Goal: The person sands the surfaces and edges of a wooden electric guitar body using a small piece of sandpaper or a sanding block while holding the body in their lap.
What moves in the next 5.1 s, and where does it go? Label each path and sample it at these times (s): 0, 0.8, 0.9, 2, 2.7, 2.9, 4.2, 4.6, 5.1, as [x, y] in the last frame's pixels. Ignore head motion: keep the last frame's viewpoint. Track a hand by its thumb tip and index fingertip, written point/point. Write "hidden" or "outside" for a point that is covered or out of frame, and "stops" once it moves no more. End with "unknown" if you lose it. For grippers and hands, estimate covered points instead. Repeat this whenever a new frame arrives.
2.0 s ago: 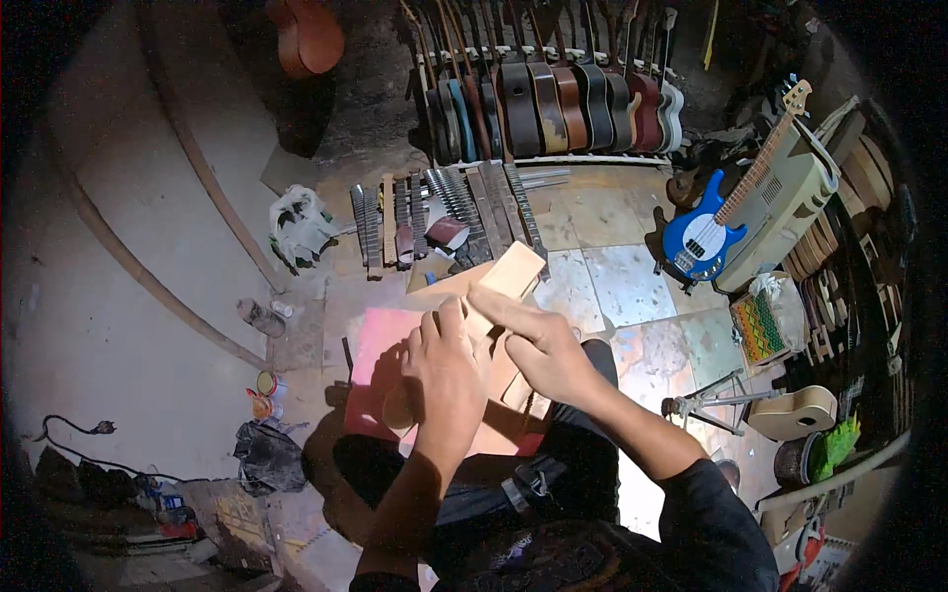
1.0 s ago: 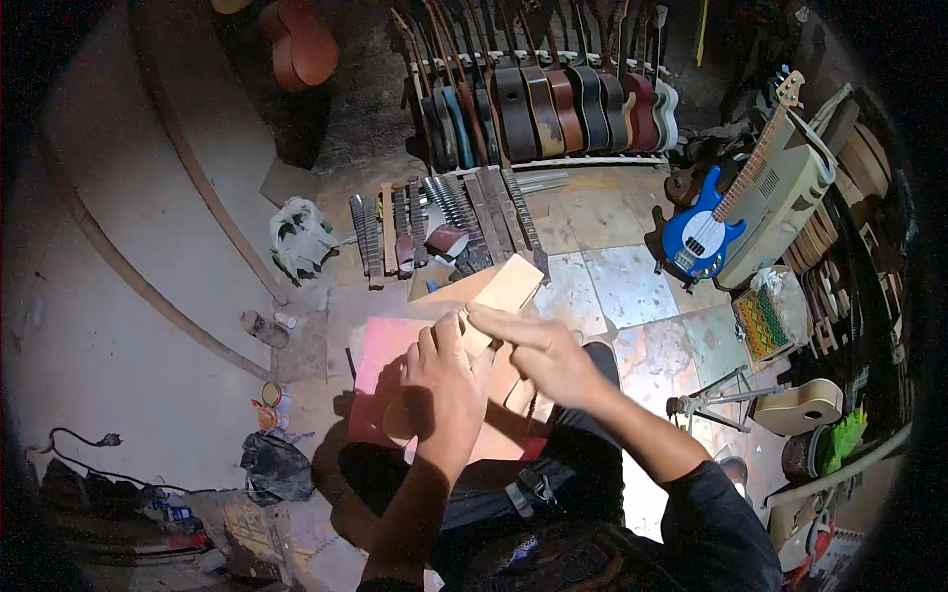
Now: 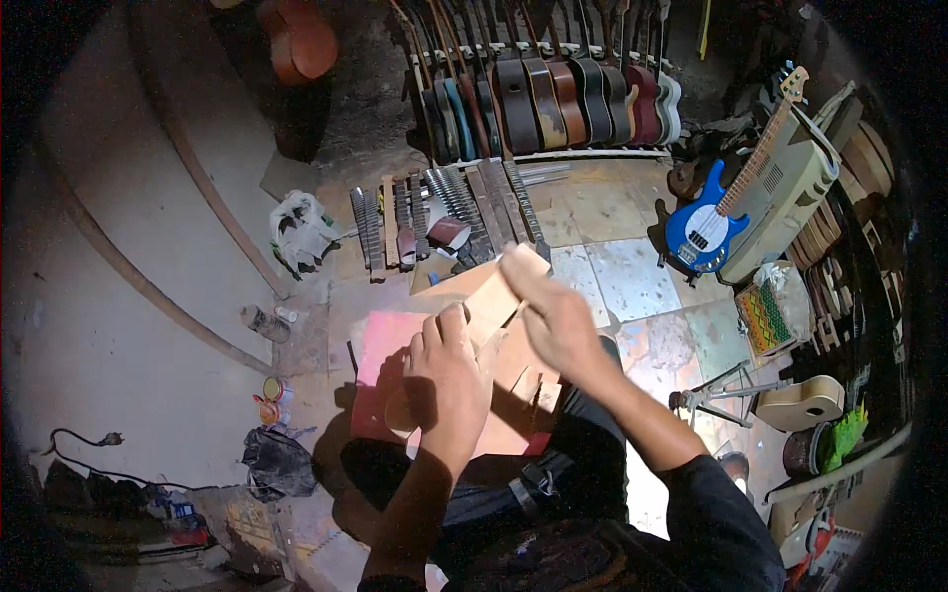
unfinished wooden electric guitar body: [480, 326] [479, 327] [476, 331] [467, 320] [455, 343] [455, 328] [448, 328] [452, 324] [454, 324]
small piece of sandpaper: [514, 263] [488, 292] [474, 304] [496, 267] [453, 320] [493, 256] [527, 214] [518, 308] [500, 269]
left hand: [491, 338]/[456, 312] [490, 337]/[453, 315] [490, 337]/[455, 315] [480, 336]/[440, 310] [467, 344]/[428, 320] [457, 338]/[419, 318] [438, 354]/[410, 335] [448, 348]/[414, 339] [439, 349]/[417, 339]
right hand: [536, 313]/[501, 265] [518, 325]/[482, 285] [509, 338]/[472, 302] [517, 312]/[484, 274] [488, 356]/[449, 318] [506, 308]/[482, 260] [541, 254]/[514, 208] [556, 359]/[500, 299] [532, 324]/[486, 268]

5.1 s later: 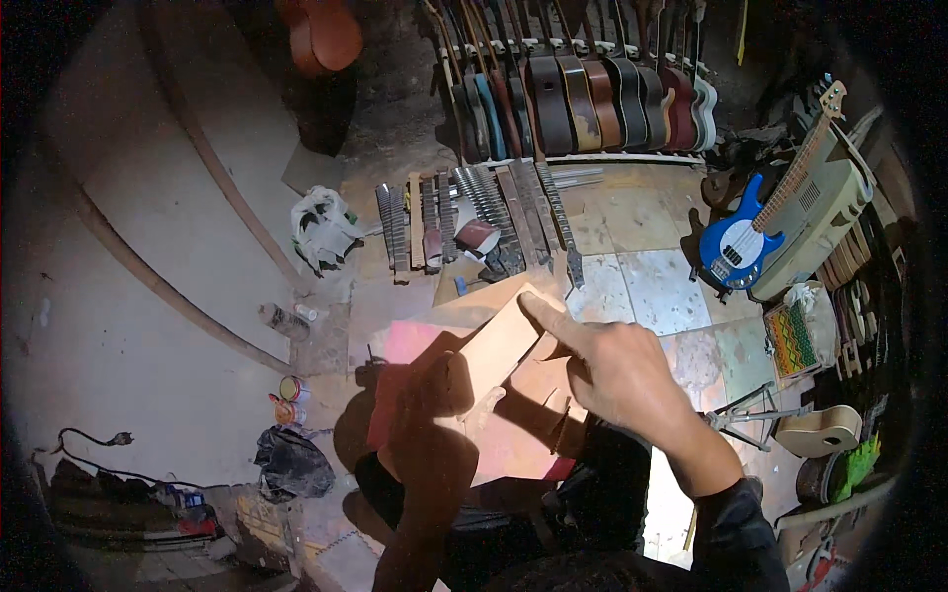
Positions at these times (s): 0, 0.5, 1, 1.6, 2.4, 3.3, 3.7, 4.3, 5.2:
unfinished wooden electric guitar body: [486, 360] [471, 374] [461, 372] [439, 386] [429, 365] [456, 356] [465, 354] [496, 345] [434, 346]
small piece of sandpaper: [542, 303] [552, 309] [549, 299] [519, 350] [527, 331] [533, 283] [477, 327] [492, 326] [493, 324]
left hand: [468, 387]/[444, 375] [438, 427]/[407, 426] [418, 433]/[390, 420] [392, 436]/[369, 418] [384, 403]/[368, 395] [452, 381]/[413, 389] [477, 364]/[438, 340] [480, 351]/[470, 329] [404, 318]/[368, 310]
right hand: [573, 367]/[526, 303] [581, 366]/[550, 299] [556, 333]/[533, 299] [515, 370]/[494, 338] [548, 351]/[537, 327] [532, 334]/[529, 271] [520, 368]/[474, 328] [548, 371]/[484, 339] [429, 403]/[421, 382]

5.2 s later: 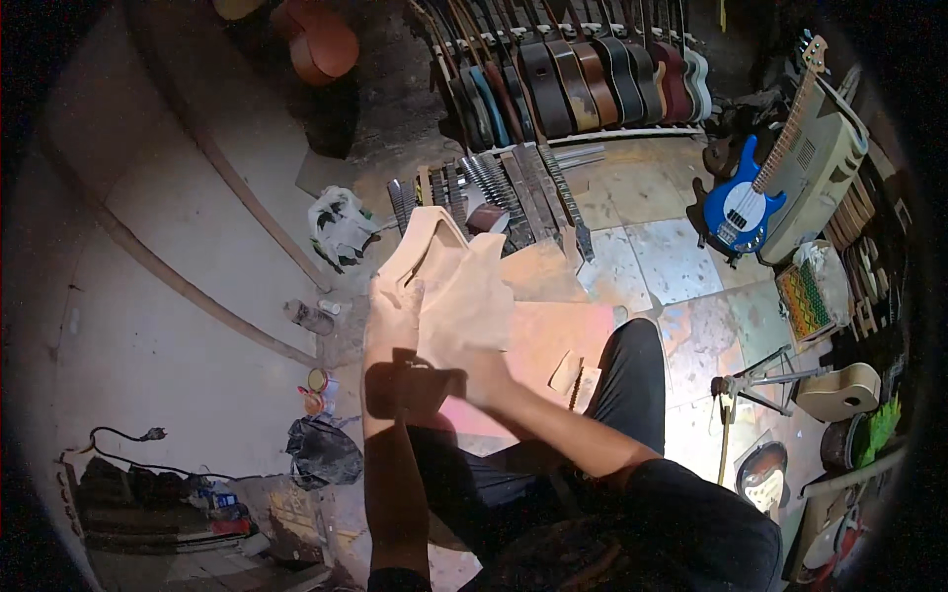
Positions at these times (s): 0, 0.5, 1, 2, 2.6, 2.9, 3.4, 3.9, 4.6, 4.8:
unfinished wooden electric guitar body: [450, 306] [454, 286] [435, 301] [434, 306] [431, 307] [433, 307] [427, 307] [431, 306] stops
small piece of sandpaper: [503, 286] [506, 291] hidden hidden [495, 340] [506, 341] [469, 356] [470, 362] [481, 344] [484, 339]
left hand: [422, 281]/[390, 279] [412, 266]/[392, 259] [393, 272]/[378, 267] [392, 274]/[346, 260] [384, 274]/[333, 259] [385, 271]/[334, 261] [379, 275]/[328, 258] [383, 280]/[343, 248] [396, 275]/[360, 241] [389, 287]/[353, 247]
right hand: [451, 366]/[443, 348] [481, 319]/[480, 301] [453, 381]/[458, 373] [457, 385]/[458, 370] [492, 358]/[498, 325] [504, 360]/[498, 336] [474, 373]/[465, 360] [476, 383]/[468, 366] [477, 357]/[465, 322] [487, 347]/[469, 332]

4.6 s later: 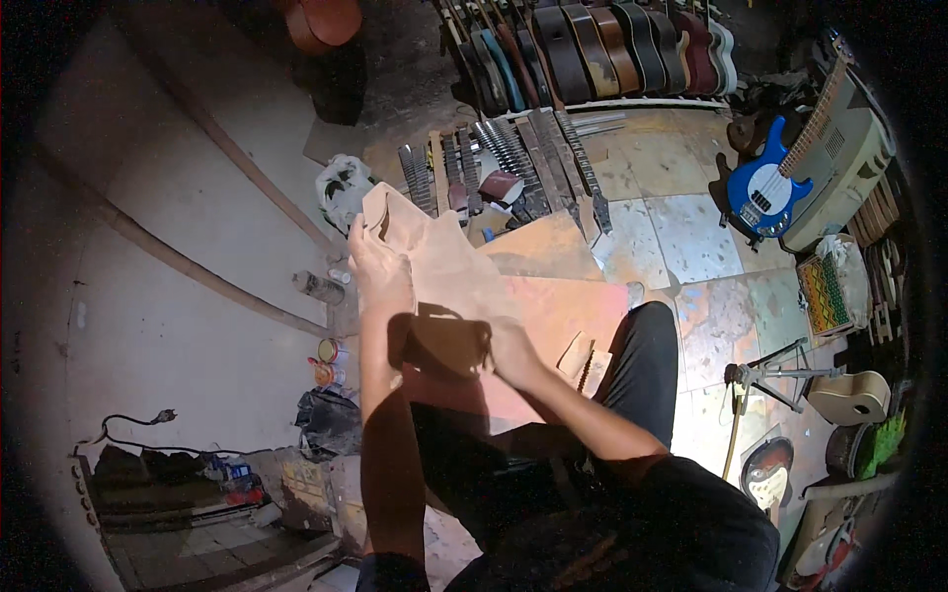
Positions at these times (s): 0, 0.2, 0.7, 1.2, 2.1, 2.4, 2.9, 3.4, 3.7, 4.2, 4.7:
unfinished wooden electric guitar body: [437, 281] [437, 282] [429, 277] [446, 283] [516, 272] [524, 275] [511, 314] [538, 319] [541, 315] [544, 311] [550, 310]
small piece of sandpaper: [487, 321] [490, 316] [477, 297] [454, 266] [512, 257] [532, 231] [548, 277] [599, 279] [575, 296] [584, 267] [583, 281]
left hand: [393, 254]/[353, 218] [386, 267]/[347, 225] [363, 241]/[357, 221] [365, 242]/[415, 205] [539, 322]/[496, 271] [537, 306]/[501, 272] [516, 339]/[502, 293] [563, 333]/[566, 294] [559, 326]/[543, 284] stops
right hand: [482, 337]/[470, 299] [493, 325]/[475, 309] [446, 335]/[432, 310] [480, 311]/[446, 270] [564, 296]/[512, 267] [573, 283]/[532, 240] [572, 322]/[551, 276] [612, 322]/[599, 276] [590, 339]/[572, 293] [601, 307]/[581, 266] [606, 316]/[584, 272]

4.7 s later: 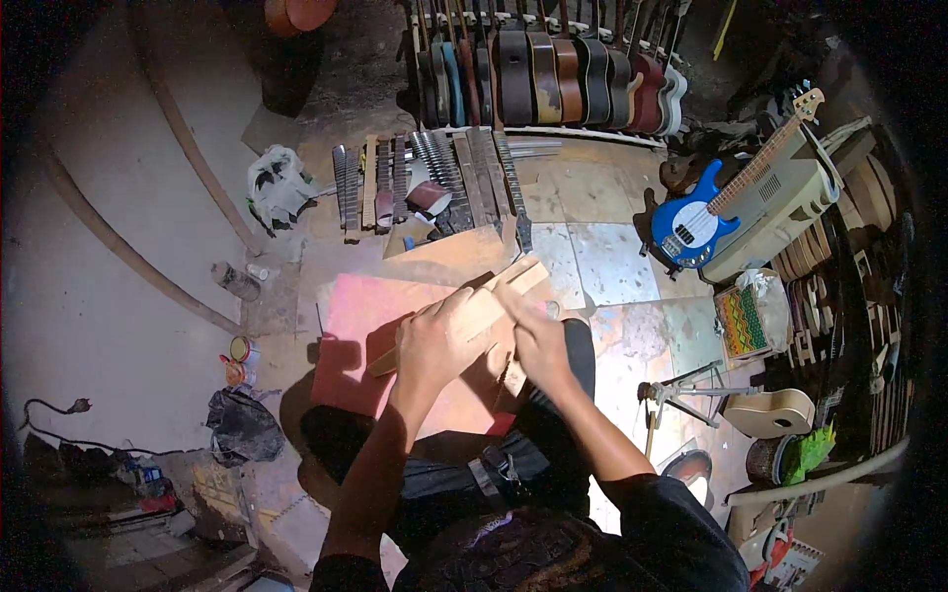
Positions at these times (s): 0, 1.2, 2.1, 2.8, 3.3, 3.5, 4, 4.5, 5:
unfinished wooden electric guitar body: [471, 318] [440, 313] [437, 306] [432, 300] [432, 300] [437, 294] [445, 296] [439, 322] [445, 317]
small piece of sandpaper: [504, 293] [451, 288] [460, 270] [451, 270] [463, 258] [473, 259] [502, 245] [512, 253] [535, 275]
left hand: [482, 331]/[467, 291] [455, 304]/[434, 279] [447, 298]/[428, 274] [443, 298]/[421, 275] [447, 301]/[414, 279] [443, 304]/[408, 287] [432, 324]/[399, 311] [384, 363]/[402, 373] [396, 339]/[411, 311]
right hand: [525, 327]/[506, 285] [467, 318]/[440, 281] [476, 316]/[441, 282] [464, 300]/[435, 264] [490, 288]/[463, 248] [495, 291]/[472, 252] [520, 280]/[502, 245] [529, 288]/[509, 253] [545, 296]/[530, 273]

